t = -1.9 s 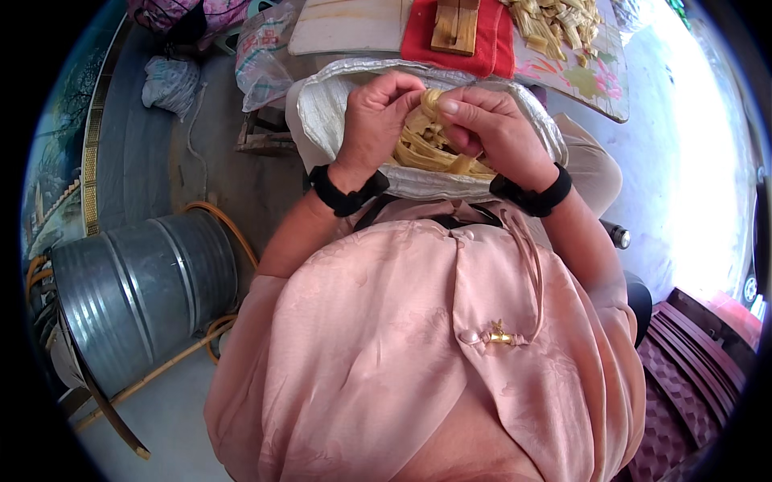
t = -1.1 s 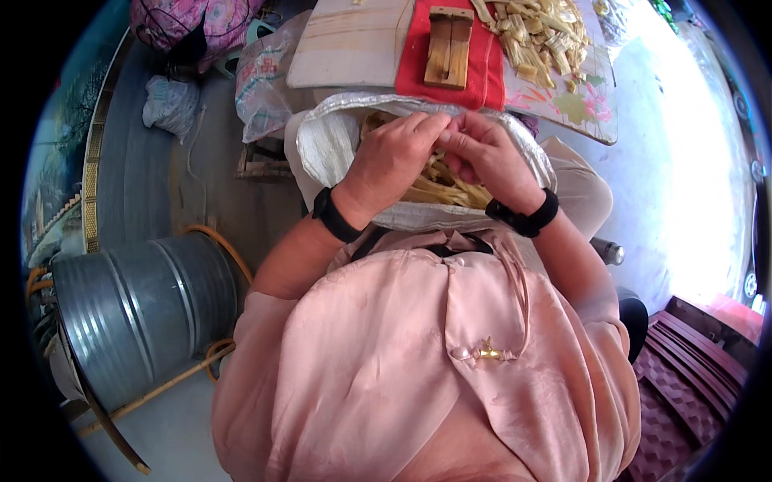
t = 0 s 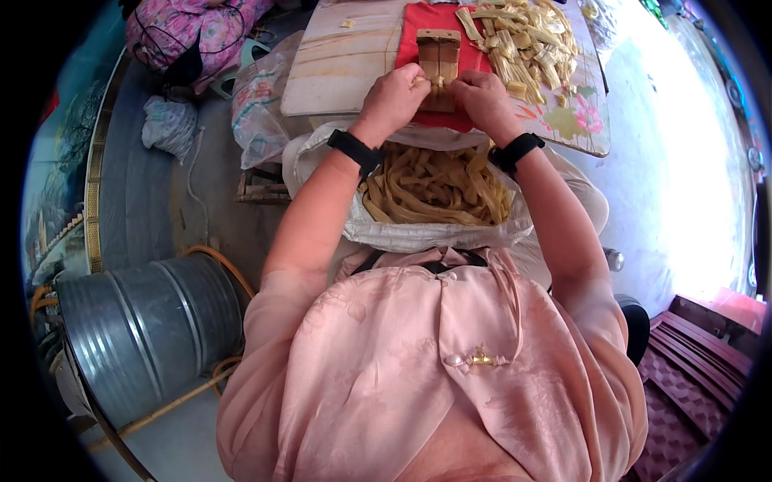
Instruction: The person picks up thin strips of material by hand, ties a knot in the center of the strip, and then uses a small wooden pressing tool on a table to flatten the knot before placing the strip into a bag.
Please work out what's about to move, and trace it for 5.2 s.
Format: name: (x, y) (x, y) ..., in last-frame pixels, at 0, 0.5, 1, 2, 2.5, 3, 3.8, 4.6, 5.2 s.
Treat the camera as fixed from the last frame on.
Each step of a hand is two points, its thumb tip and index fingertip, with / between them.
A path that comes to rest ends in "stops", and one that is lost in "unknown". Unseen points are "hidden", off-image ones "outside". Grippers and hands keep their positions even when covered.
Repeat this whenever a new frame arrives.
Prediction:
pale yellow strip: (439, 83) (390, 169) (428, 150) (423, 136) (430, 157) (414, 128) (439, 83) (406, 153) (409, 153)
left hand: (424, 82)/(419, 81) (414, 157)/(435, 166) (412, 161)/(424, 145) (414, 142)/(415, 136) (416, 170)/(429, 145) (398, 126)/(405, 113) (412, 86)/(409, 85) (414, 163)/(430, 168) (403, 157)/(410, 141)
right hand: (452, 79)/(456, 88) (408, 179)/(407, 163) (433, 137)/(430, 146) (445, 129)/(431, 138) (430, 155)/(432, 165) (427, 141)/(431, 145) (454, 80)/(462, 86) (413, 175)/(414, 169) (420, 165)/(423, 160)

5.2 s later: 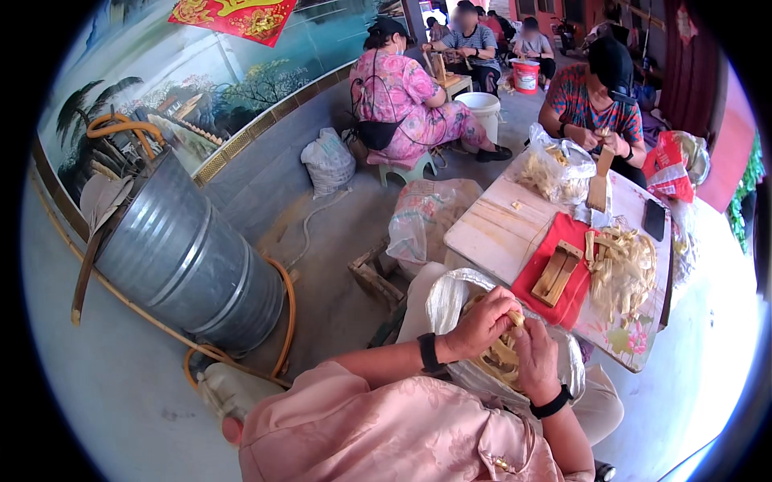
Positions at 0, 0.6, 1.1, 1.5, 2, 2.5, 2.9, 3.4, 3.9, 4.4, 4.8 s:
pale yellow strip: (515, 318) (530, 309) (523, 329) (503, 341) (547, 288) (549, 281) (541, 292) (521, 326) (527, 337) (549, 332) (528, 314)
left hand: (509, 319)/(519, 311) (521, 317)/(524, 316) (515, 330)/(526, 311) (495, 330)/(497, 327) (539, 285)/(541, 285) (540, 276)/(538, 271) (517, 327)/(523, 320) (524, 333)/(521, 346) (529, 329)/(546, 311) (537, 337)/(549, 332) (524, 309)/(528, 306)
right hand: (520, 329)/(521, 327) (535, 321)/(525, 322) (535, 328)/(532, 333) (508, 353)/(510, 354) (558, 296)/(556, 305) (559, 282)/(560, 289) (544, 311)/(547, 304) (524, 322)/(523, 324) (541, 317)/(531, 320) (551, 343)/(558, 332) (532, 328)/(524, 324)

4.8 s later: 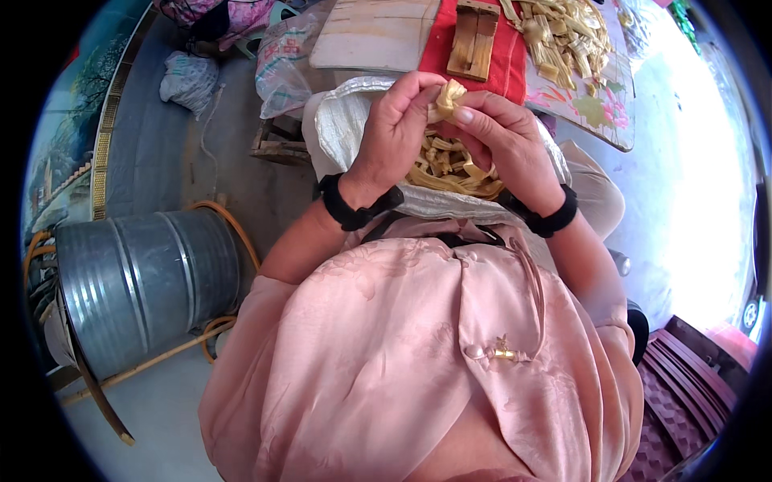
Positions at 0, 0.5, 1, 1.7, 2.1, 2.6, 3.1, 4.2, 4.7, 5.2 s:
pale yellow strip: (448, 99) (451, 93) (447, 127) (463, 52) (475, 62) (446, 129) (452, 117) (446, 119) (467, 123) (454, 140)
left hand: (440, 94)/(444, 89) (415, 86)/(416, 84) (441, 133)/(438, 123) (448, 50)/(451, 50) (444, 58)/(442, 52) (432, 104)/(458, 124) (436, 123)/(451, 114) (437, 117)/(450, 117) (446, 122)/(444, 144) (443, 139)/(460, 114)
right hand: (462, 117)/(447, 114) (513, 80)/(492, 98) (457, 123)/(459, 123) (486, 56)/(490, 64) (490, 63)/(496, 66) (430, 146)/(427, 134) (460, 103)/(457, 111) (463, 119)/(456, 121) (496, 94)/(490, 110) (455, 132)/(458, 145)

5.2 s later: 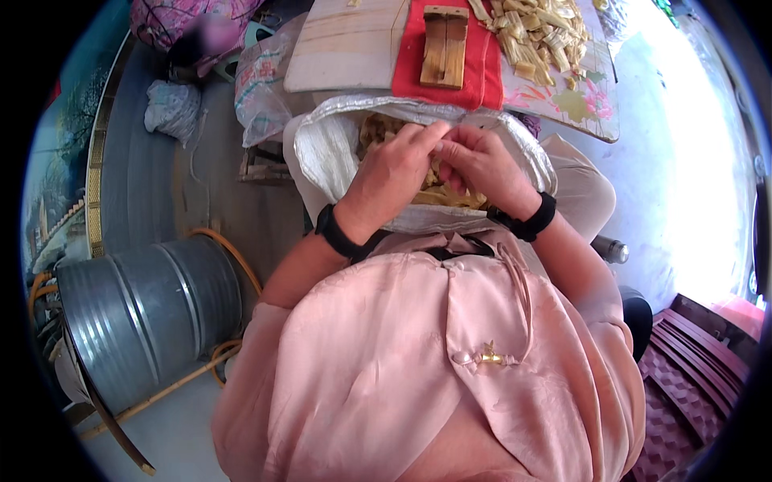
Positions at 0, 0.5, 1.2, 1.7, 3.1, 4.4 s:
pale yellow strip: (437, 152) (429, 93) (446, 64) (406, 134) (430, 126) (438, 144)
left hand: (425, 152)/(440, 125) (421, 93)/(425, 87) (421, 60)/(416, 59) (415, 131)/(436, 141) (428, 128)/(435, 123) (434, 155)/(432, 134)
right hand: (436, 144)/(441, 157) (442, 103)/(444, 114) (464, 63)/(474, 69) (418, 149)/(417, 131) (440, 142)/(449, 134) (443, 132)/(444, 128)

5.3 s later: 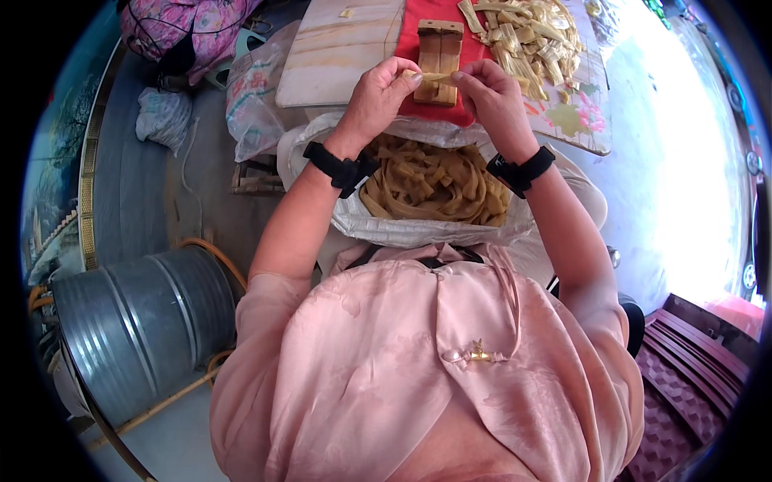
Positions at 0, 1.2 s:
left hand: (421, 75)/(421, 73) (417, 226)/(422, 215)
right hand: (459, 76)/(461, 83) (454, 156)/(457, 155)

